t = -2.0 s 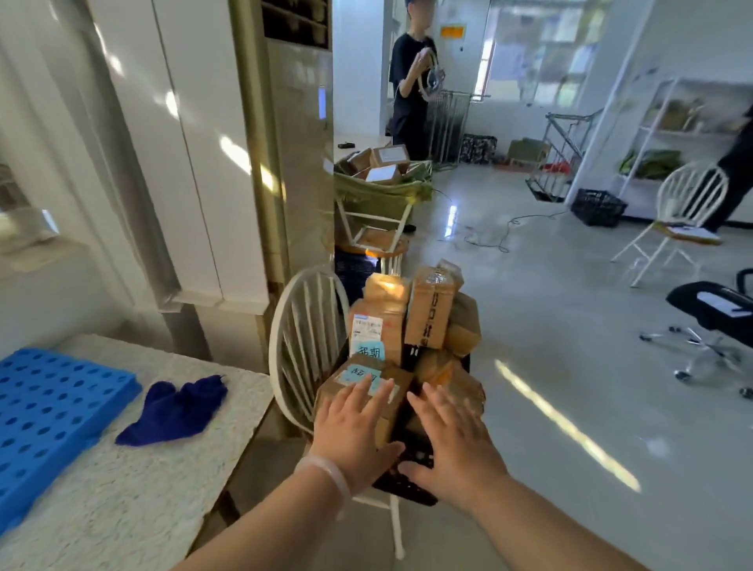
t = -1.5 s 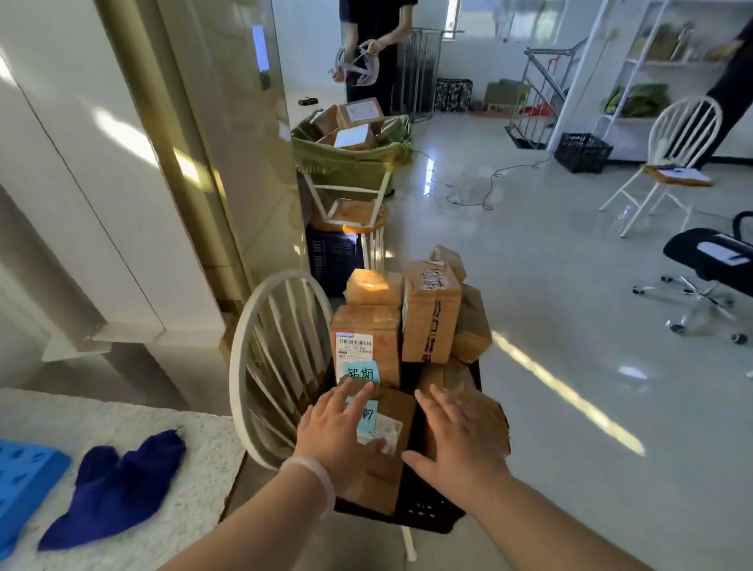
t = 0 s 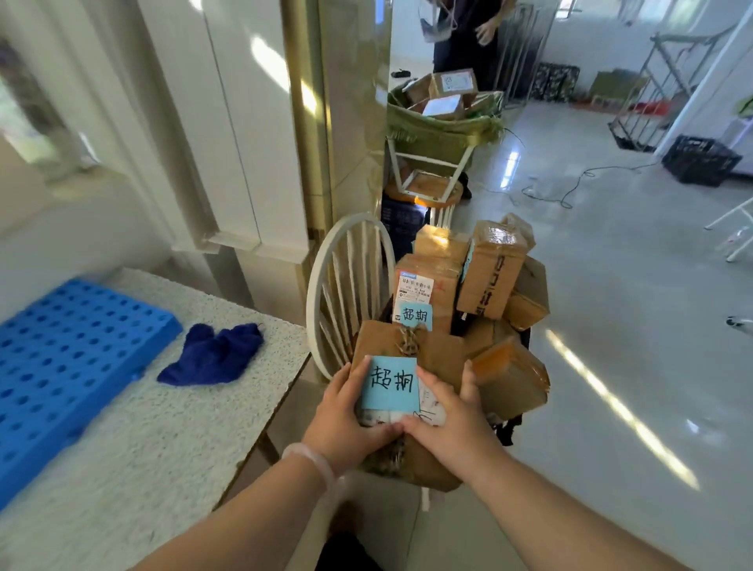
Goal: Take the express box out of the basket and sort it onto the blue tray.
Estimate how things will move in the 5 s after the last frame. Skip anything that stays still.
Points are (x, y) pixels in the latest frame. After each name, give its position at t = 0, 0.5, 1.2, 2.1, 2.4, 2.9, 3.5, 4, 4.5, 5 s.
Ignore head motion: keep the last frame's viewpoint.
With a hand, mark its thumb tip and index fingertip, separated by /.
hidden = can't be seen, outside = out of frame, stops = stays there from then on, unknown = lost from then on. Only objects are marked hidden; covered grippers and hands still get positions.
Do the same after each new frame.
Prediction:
wide cardboard box with blue 超期 note: (406, 398) (185, 544) outside outside outside outside outside outside outside outside
left hand: (403, 422)/(369, 353) outside/(99, 503) unknown
right hand: (399, 418)/(414, 364) outside/(196, 474) unknown

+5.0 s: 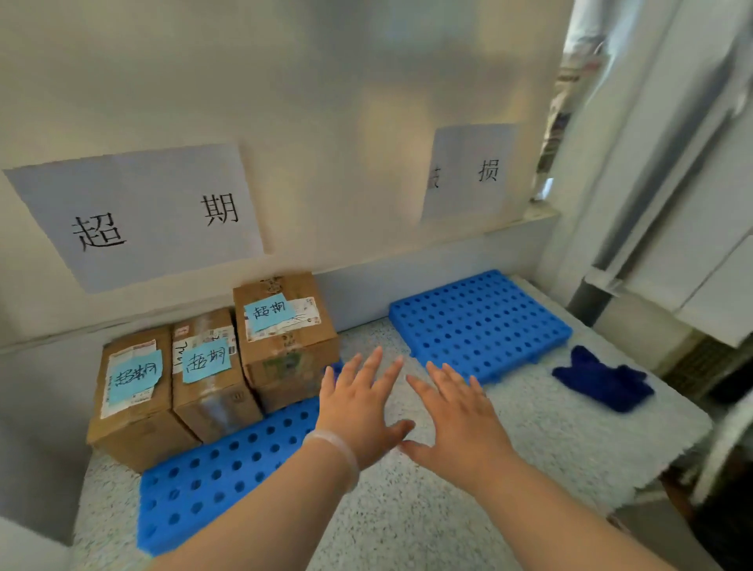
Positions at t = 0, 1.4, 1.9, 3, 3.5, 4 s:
left hand: (415, 414)/(400, 348) outside outside outside outside outside
right hand: (401, 439)/(410, 365) outside outside outside outside outside

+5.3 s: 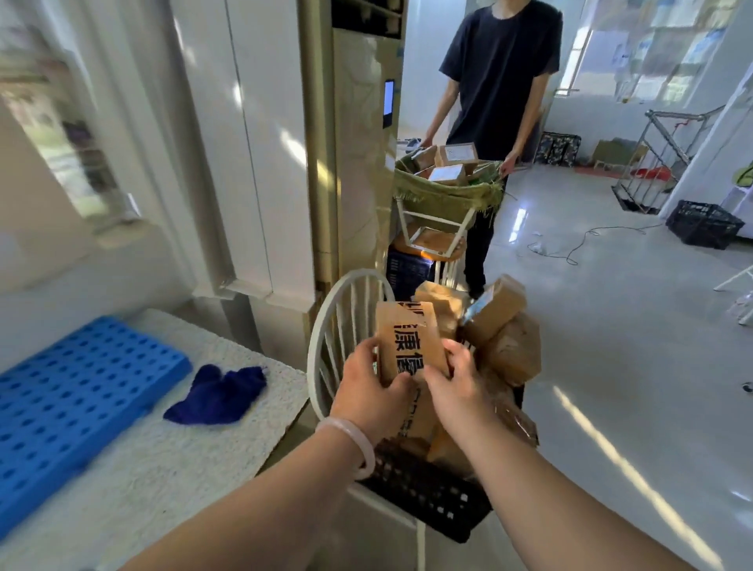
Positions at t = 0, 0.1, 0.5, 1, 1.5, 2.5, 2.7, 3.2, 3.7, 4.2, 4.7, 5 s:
cardboard box with black print and blue 破损 note: (409, 359) (386, 368) (270, 391) outside outside outside outside outside outside outside outside outside
left hand: (414, 371)/(384, 336) (388, 385)/(352, 339) (272, 448)/(228, 389) outside outside outside outside outside outside outside outside outside
right hand: (427, 361)/(442, 335) (399, 379)/(424, 340) (271, 434)/(298, 359) outside/(3, 466) outside outside outside outside outside outside outside outside

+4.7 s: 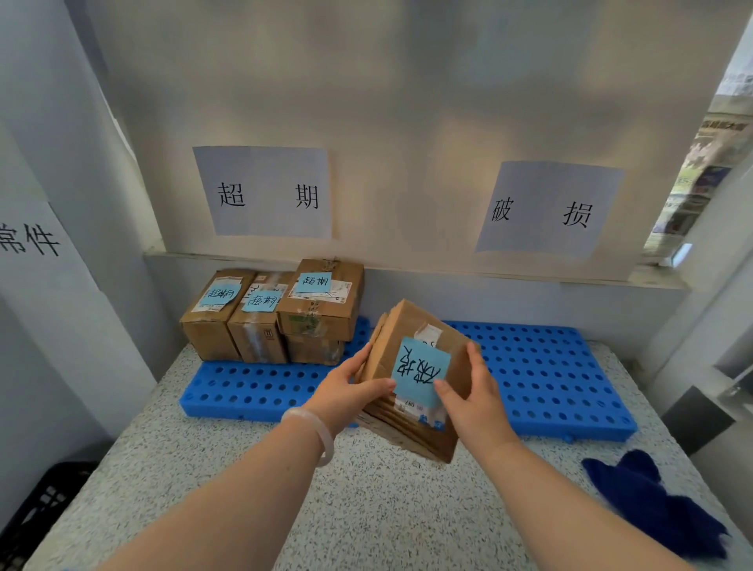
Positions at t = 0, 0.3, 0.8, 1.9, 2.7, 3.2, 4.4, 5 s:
cardboard box with black print and blue 破损 note: (414, 379) (398, 424) (405, 462) (317, 421) (189, 391) (194, 369) (182, 366) hidden
left hand: (392, 384)/(373, 344) (396, 413)/(396, 359) (404, 431)/(418, 374) (317, 449)/(272, 379) (181, 408)/(172, 365) (188, 391)/(177, 347) (223, 398)/(224, 344) outside/(556, 502)
right hand: (434, 379)/(471, 338) (413, 412)/(416, 342) (421, 464)/(408, 389) (330, 427)/(365, 366) (184, 436)/(227, 373) (194, 416)/(227, 359) (202, 424)/(238, 362) outside/(579, 562)

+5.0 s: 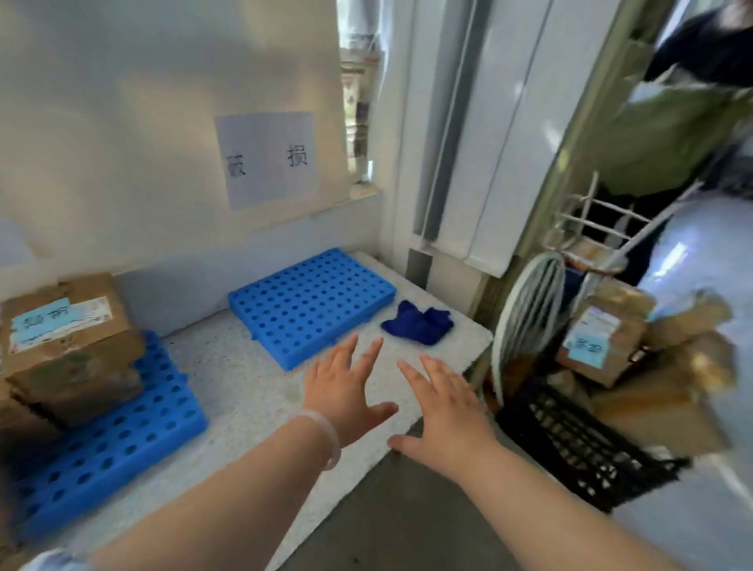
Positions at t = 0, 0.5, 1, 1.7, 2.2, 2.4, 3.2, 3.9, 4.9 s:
cardboard box with red mark and blue 超期 note: (602, 341) (602, 341) (602, 341) (610, 332) (604, 344) (608, 337) (599, 334) (529, 336) (210, 390)
left hand: (400, 397)/(379, 330) (607, 416)/(601, 348) (599, 347)/(602, 303) (605, 336)/(592, 294) (601, 345)/(581, 301) (605, 340)/(583, 296) (587, 340)/(594, 286) (534, 363)/(514, 299) (215, 422)/(149, 366)
right hand: (386, 427)/(403, 349) (590, 437)/(626, 381) (597, 362)/(635, 334) (618, 342)/(661, 329) (614, 350)/(632, 347) (614, 341)/(636, 337) (611, 332)/(661, 301) (537, 358)/(551, 303) (213, 418)/(211, 348)

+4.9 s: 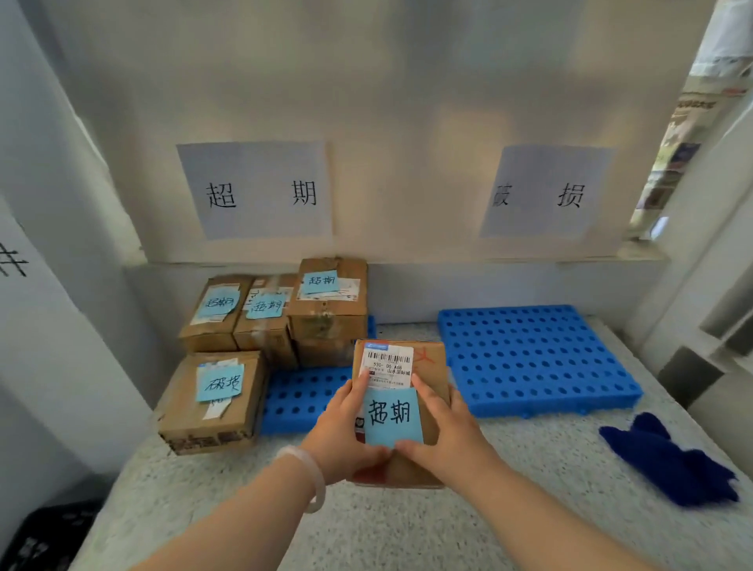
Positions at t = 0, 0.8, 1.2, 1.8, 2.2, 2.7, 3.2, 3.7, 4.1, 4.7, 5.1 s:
cardboard box with red mark and blue 超期 note: (399, 410) (314, 384) (316, 382) (313, 383) (313, 383) hidden hidden hidden hidden hidden hidden
left hand: (393, 445)/(365, 362) (310, 410)/(290, 358) (310, 407)/(291, 355) (313, 405)/(301, 349) (423, 435)/(417, 363) outside outside outside outside outside outside
right hand: (392, 441)/(415, 371) (310, 412)/(324, 367) (311, 407)/(325, 362) (313, 423)/(333, 359) (408, 458)/(432, 386) outside outside outside outside outside outside

